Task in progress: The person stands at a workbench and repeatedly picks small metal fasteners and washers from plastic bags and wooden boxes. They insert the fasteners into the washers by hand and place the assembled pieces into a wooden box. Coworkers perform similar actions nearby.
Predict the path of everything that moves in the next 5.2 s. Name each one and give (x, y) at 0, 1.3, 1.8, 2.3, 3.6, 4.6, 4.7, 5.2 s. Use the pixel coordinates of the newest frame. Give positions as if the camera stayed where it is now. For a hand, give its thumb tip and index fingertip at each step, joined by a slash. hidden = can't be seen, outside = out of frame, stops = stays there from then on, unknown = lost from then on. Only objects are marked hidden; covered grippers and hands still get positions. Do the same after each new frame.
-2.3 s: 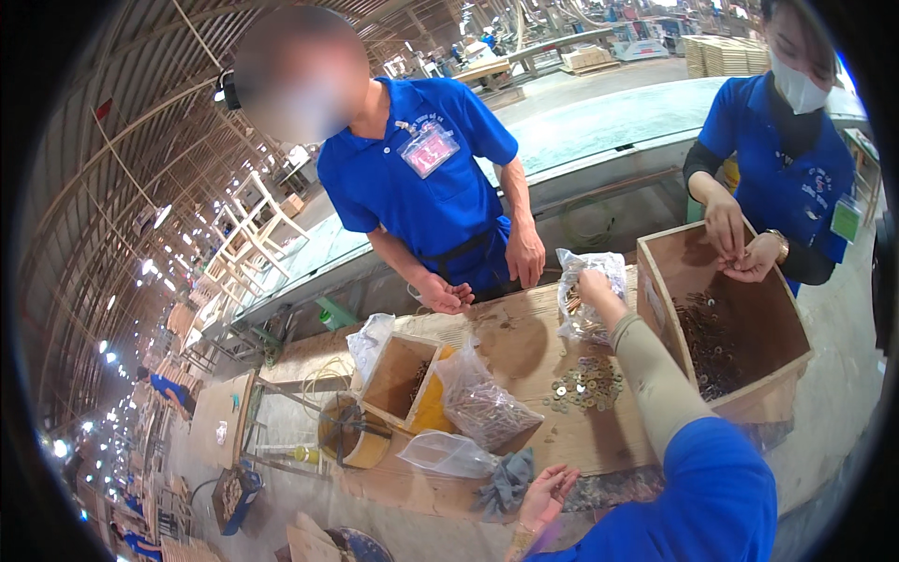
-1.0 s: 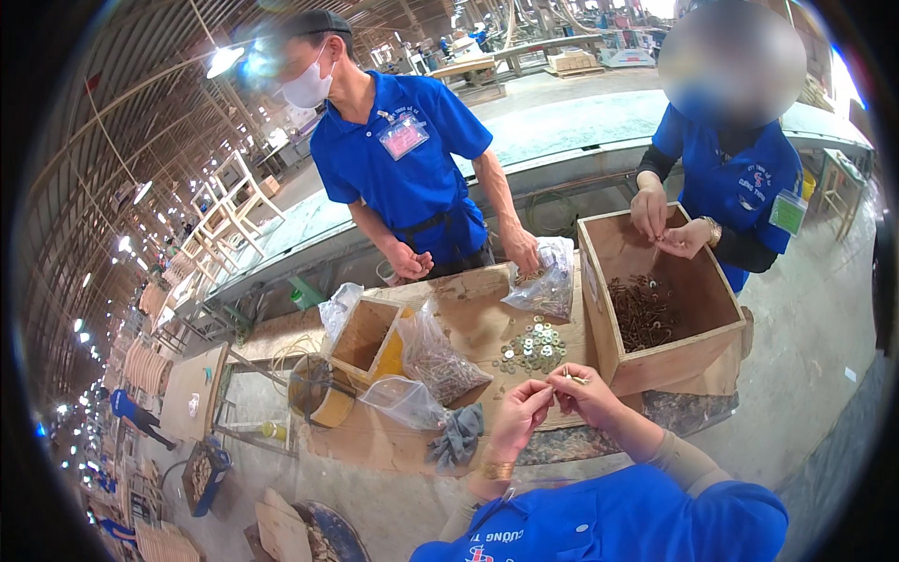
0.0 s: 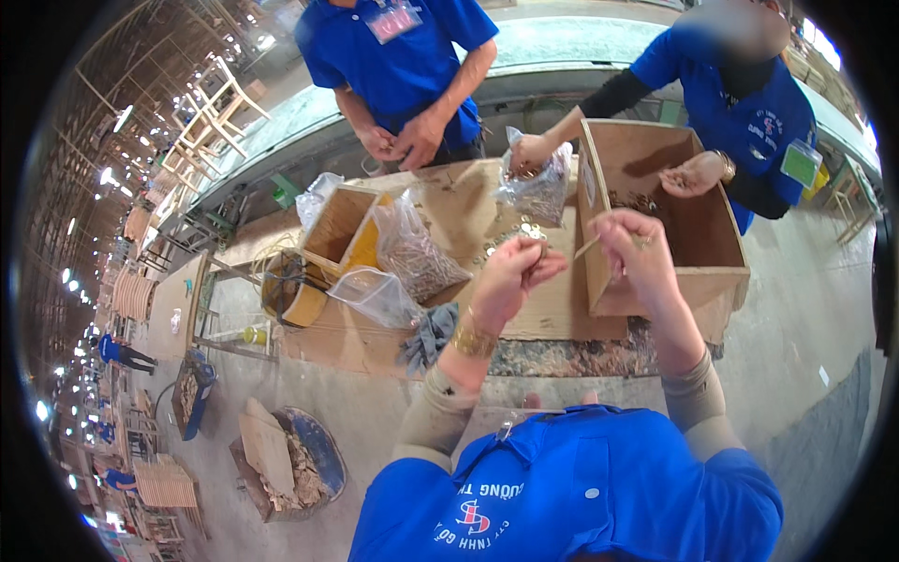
bunch of brass bolts: (618, 242) (718, 224) (707, 238) (597, 276) (655, 204) hidden hidden hidden
left hand: (538, 247)/(545, 242) (649, 219)/(656, 214) (553, 198)/(558, 184) (519, 278)/(524, 269) (646, 223)/(656, 225) (553, 216)/(558, 201) (502, 253)/(500, 241) (498, 288)/(494, 278)
right hand: (602, 225)/(594, 233) (697, 200)/(689, 208) (680, 222)/(666, 216) (573, 276)/(563, 277) (656, 209)/(659, 209) (673, 215)/(658, 204) (631, 253)/(614, 242) (535, 277)/(529, 278)

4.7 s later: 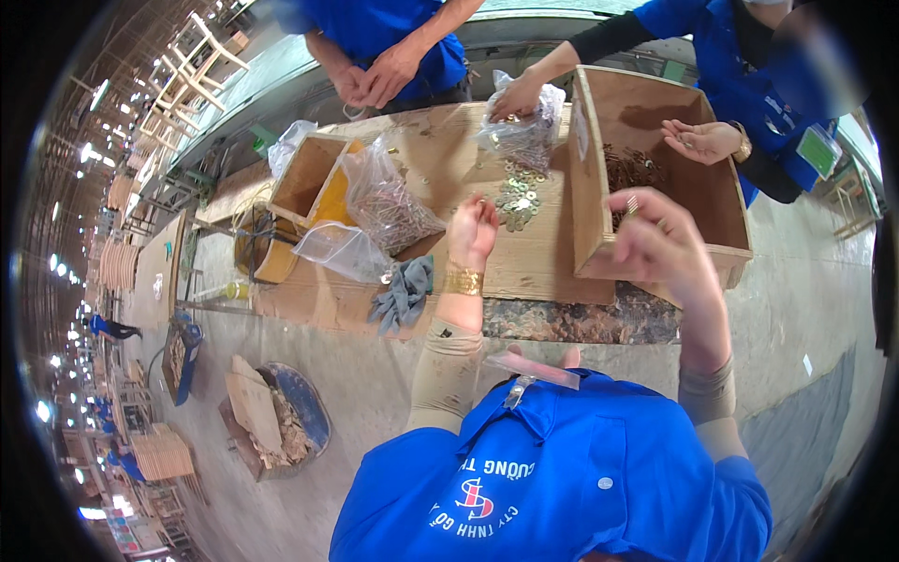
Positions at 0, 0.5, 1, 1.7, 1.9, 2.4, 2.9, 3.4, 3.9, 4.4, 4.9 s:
bunch of brass bolts: hidden hidden hidden hidden hidden hidden (498, 119) (496, 257) (516, 255) (516, 260) (598, 96)
left hand: (485, 203)/(484, 190) (480, 239)/(477, 228) (489, 261)/(493, 256) (463, 294)/(469, 291) (462, 292)/(469, 289) (456, 298)/(463, 295) (455, 280)/(461, 277) (483, 269)/(485, 272) (478, 246)/(479, 246) (483, 256)/(483, 252) (490, 277)/(490, 263)
right hand: (632, 222)/(612, 206) (520, 232)/(514, 233) (509, 149)/(510, 154) (504, 128)/(510, 118) (502, 130)/(505, 126) (503, 126)/(509, 121) (511, 116)/(502, 112) (493, 250)/(484, 243) (514, 241)/(502, 236) (513, 240)/(514, 245) (587, 87)/(577, 94)

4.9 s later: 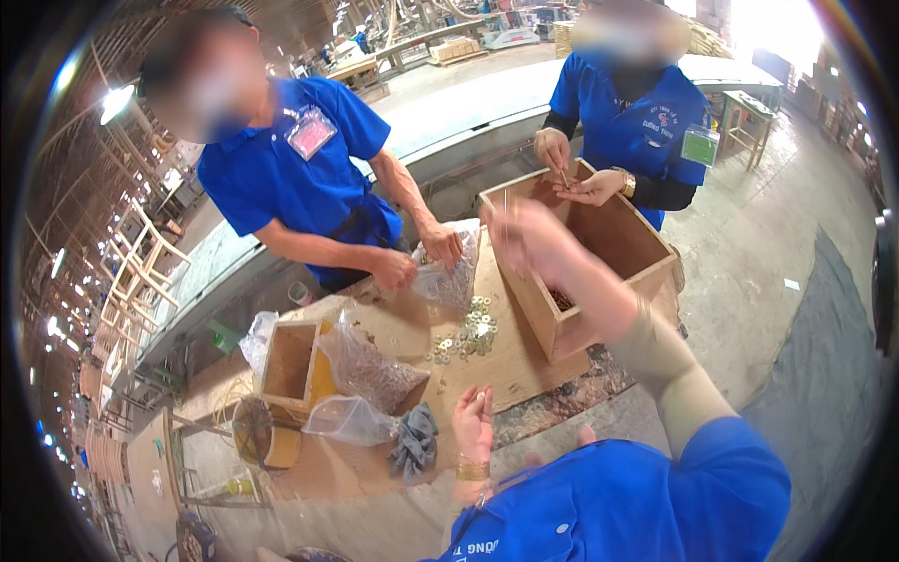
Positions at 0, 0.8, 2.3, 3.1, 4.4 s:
bunch of brass bolts: (506, 218) (529, 299) (629, 262) (568, 346) (583, 255)
handful of metal washers: hidden hidden hidden (482, 325) (531, 273)
left hand: (482, 397)/(477, 387) (487, 328)/(493, 317) (504, 276)/(499, 273) (482, 328)/(478, 323) (529, 275)/(532, 270)
right hand: (495, 216)/(491, 224) (518, 313)/(526, 315) (611, 239)/(601, 233) (564, 349)/(557, 351) (565, 265)/(561, 261)

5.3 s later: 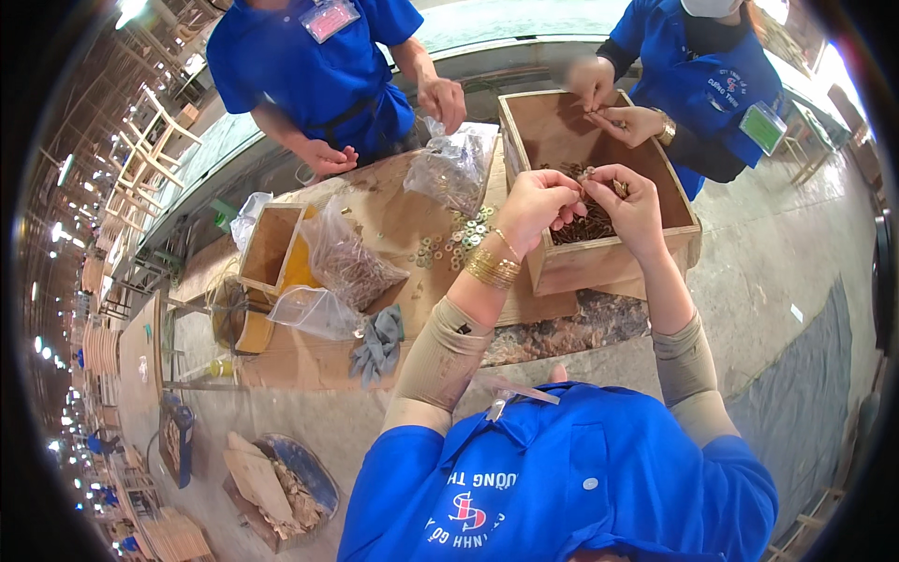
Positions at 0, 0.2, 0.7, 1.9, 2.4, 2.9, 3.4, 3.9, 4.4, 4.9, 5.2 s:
bunch of brass bolts: (618, 188) (619, 188) (631, 197) (574, 176) (574, 181) (579, 181) (610, 160) (599, 167) hidden hidden hidden
handful of metal washers: (577, 192) (582, 180) (556, 176) (551, 186) (550, 177) (563, 171) (573, 179) hidden hidden hidden hidden
left hand: (575, 192)/(579, 191) (581, 184)/(585, 183) (551, 164)/(557, 163) (556, 184)/(557, 186) (551, 167)/(551, 169) (563, 161)/(565, 164) (571, 176)/(574, 175) (578, 177)/(582, 175) (541, 165)/(556, 161) (552, 171)/(555, 174) (550, 171)/(550, 162)
right hand: (591, 184)/(591, 182) (593, 184)/(593, 179) (627, 174)/(614, 164) (561, 165)/(555, 157) (577, 162)/(570, 157) (584, 164)/(578, 165) (599, 157)/(601, 152) (589, 169)/(588, 162) (613, 151)/(599, 143) (587, 157)/(582, 151) (572, 155)/(572, 153)

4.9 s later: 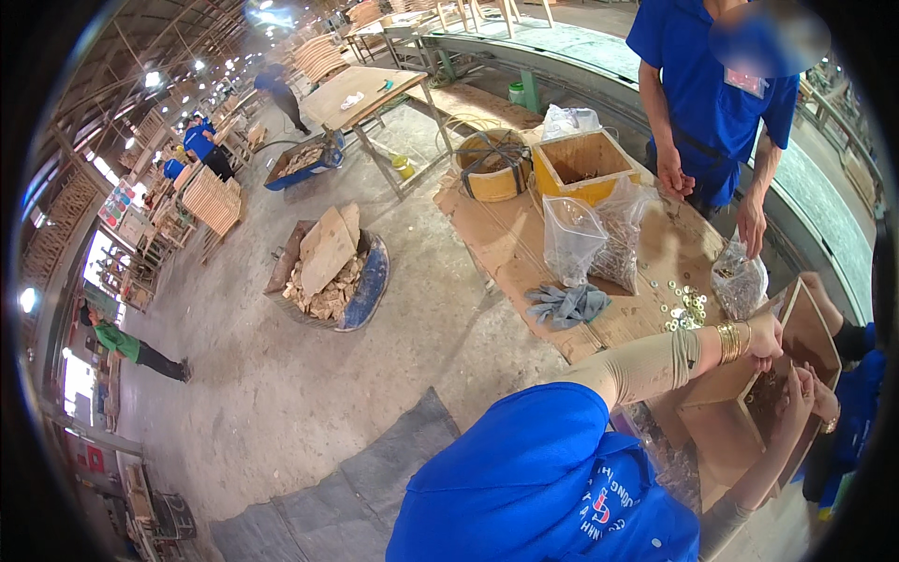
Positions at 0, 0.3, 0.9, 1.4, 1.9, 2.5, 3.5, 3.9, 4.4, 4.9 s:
bunch of brass bolts: hidden hidden (802, 370) (803, 386) (788, 358) (800, 354) (809, 382) (791, 354) (793, 369) (789, 374)
handful of metal washers: hidden hidden (783, 363) (760, 337) (737, 314) (778, 347) hidden hidden hidden hidden
handful of metal washers: hidden hidden hidden hidden hidden hidden hidden (705, 314) (781, 358) hidden
left hand: (775, 354)/(774, 358) (778, 354)/(782, 348) (781, 362)/(785, 360) (780, 356)/(786, 354) (740, 308)/(741, 308) (778, 342)/(778, 343) (739, 310)/(745, 313) (705, 314)/(708, 313) (781, 353)/(782, 353) (783, 371)/(783, 376)
right hand: (795, 373)/(797, 365) (799, 362)/(799, 361) (797, 359)/(801, 357) (800, 384)/(798, 376) (788, 361)/(782, 357) (797, 350)/(796, 350) (806, 382)/(801, 375) (786, 363)/(782, 360) (791, 372)/(792, 370) (790, 388)/(798, 367)

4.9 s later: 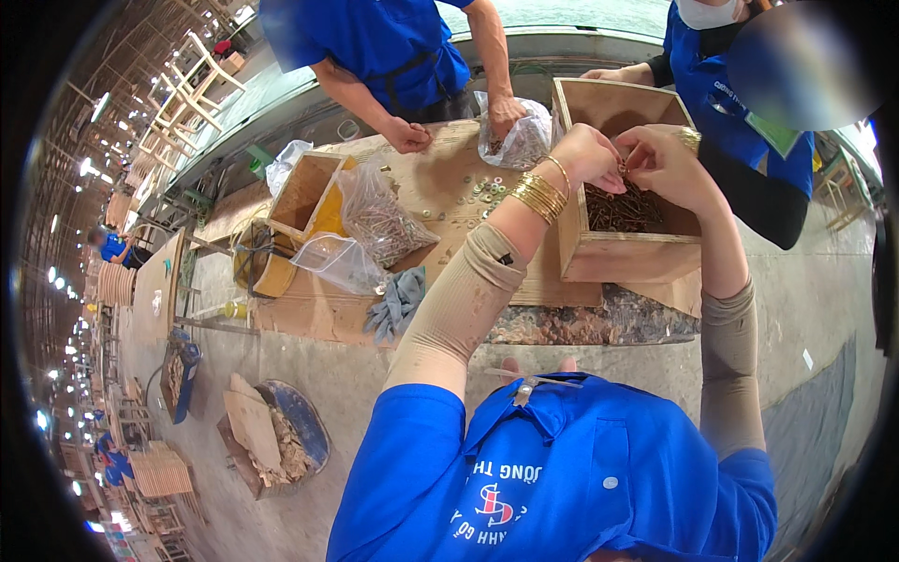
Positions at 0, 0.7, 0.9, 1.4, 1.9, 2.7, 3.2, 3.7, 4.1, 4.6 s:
bunch of brass bolts: hidden hidden hidden hidden hidden hidden (501, 149) (492, 226) (549, 265) (617, 232)
handful of metal washers: hidden hidden hidden hidden hidden hidden hidden (481, 230) (487, 213) (532, 193)
left hand: (616, 166)/(621, 168) (525, 239)/(529, 246) (507, 281)/(511, 285) (476, 269)/(479, 267) (505, 217)/(507, 211) (516, 202)/(518, 200) (497, 215)/(502, 213) (482, 211)/(487, 209) (490, 195)/(501, 192) (535, 180)/(544, 181)
right hand: (638, 172)/(625, 148) (470, 109)/(466, 110) (496, 144)/(496, 144) (522, 151)/(518, 144) (514, 151)/(513, 147) (510, 116)/(509, 114) (504, 137)/(500, 136) (500, 201)/(488, 206) (544, 240)/(537, 241) (615, 213)/(614, 213)

